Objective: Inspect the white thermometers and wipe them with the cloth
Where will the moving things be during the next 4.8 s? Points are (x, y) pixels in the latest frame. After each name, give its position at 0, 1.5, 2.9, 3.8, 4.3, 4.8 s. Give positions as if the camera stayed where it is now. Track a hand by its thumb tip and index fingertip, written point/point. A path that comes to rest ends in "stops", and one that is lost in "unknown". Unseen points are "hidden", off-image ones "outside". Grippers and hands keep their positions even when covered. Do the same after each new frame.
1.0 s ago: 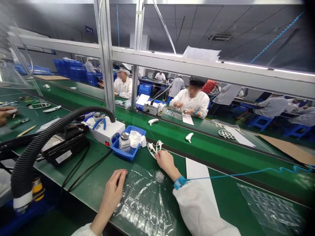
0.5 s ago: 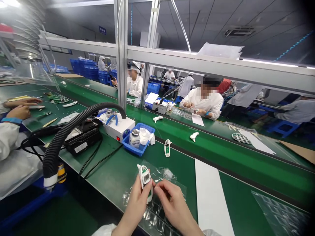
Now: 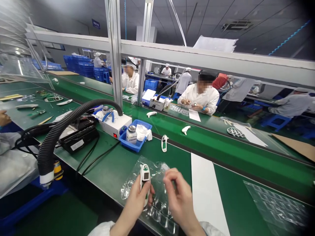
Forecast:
white thermometer body with green circuit board: (145, 183) (122, 167) hidden hidden (135, 225) (136, 230)
white thermometer front cover with buttons: outside outside (260, 155) (208, 189) (147, 231) (150, 235)
left hand: (151, 180)/(152, 182) (127, 166)/(126, 165) unknown
right hand: (166, 176)/(165, 183) (176, 171)/(175, 175) (264, 161)/(264, 162) (171, 205)/(170, 211) (171, 210)/(169, 216) (160, 210)/(159, 222)

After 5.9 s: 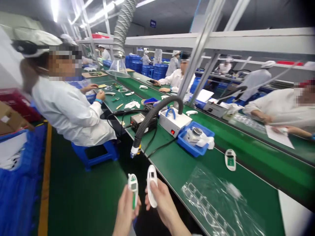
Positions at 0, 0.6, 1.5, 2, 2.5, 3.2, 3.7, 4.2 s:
white thermometer body with green circuit board: (133, 191) (121, 170) (134, 178) (141, 184) (121, 171) (131, 190) (133, 191) (152, 185)
white thermometer front cover with buttons: (152, 186) (130, 167) (150, 193) (152, 193) (130, 167) (144, 187) (150, 192) (162, 195)
left hand: (134, 185)/(139, 187) (119, 162)/(126, 167) unknown
right hand: (150, 178)/(147, 186) (134, 157)/(129, 170) (155, 183)/(148, 195) (158, 185)/(151, 199) (134, 158)/(129, 171) (150, 178)/(140, 194) (158, 183)/(142, 196) (163, 201)/(158, 186)

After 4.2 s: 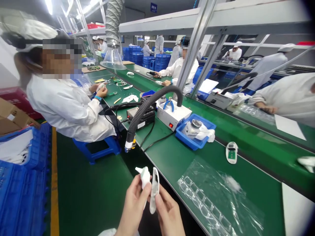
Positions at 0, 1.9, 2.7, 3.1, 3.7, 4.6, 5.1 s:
white thermometer body with green circuit board: (145, 180) outside outside outside outside outside (298, 178)
white thermometer front cover with buttons: (155, 190) outside outside outside outside outside (299, 177)
left hand: (150, 182)/(150, 174) outside (220, 221)/outside (219, 222)/outside (224, 226)/outside outside unknown
right hand: (155, 195)/(152, 180) outside outside outside outside outside/(239, 234) (314, 180)/(297, 175)

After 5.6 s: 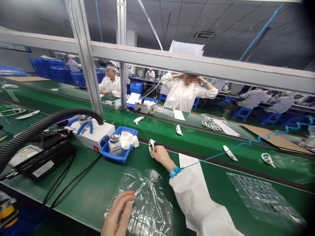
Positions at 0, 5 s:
white thermometer body with green circuit board: (152, 147) outside
white thermometer front cover with buttons: (230, 153) outside
left hand: (129, 201)/(135, 198) outside
right hand: (150, 152)/(155, 154) outside

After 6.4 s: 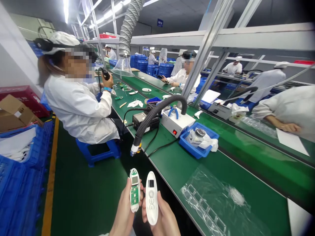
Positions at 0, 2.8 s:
right hand: (159, 190)/(144, 193) outside

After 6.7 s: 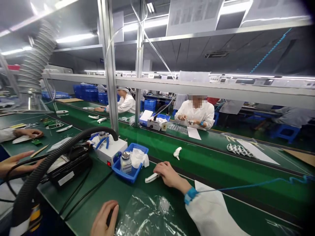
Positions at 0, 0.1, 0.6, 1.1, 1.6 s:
white thermometer body with green circuit board: (152, 177) (147, 170) stops
left hand: (118, 206)/(120, 203) (118, 207)/(120, 203) (122, 208)/(127, 195) (110, 194)/(114, 190) (109, 195)/(112, 193)
right hand: (163, 174)/(154, 173) (158, 168)/(150, 164) (188, 193)/(184, 190) (215, 200)/(212, 198) (157, 160)/(155, 163)

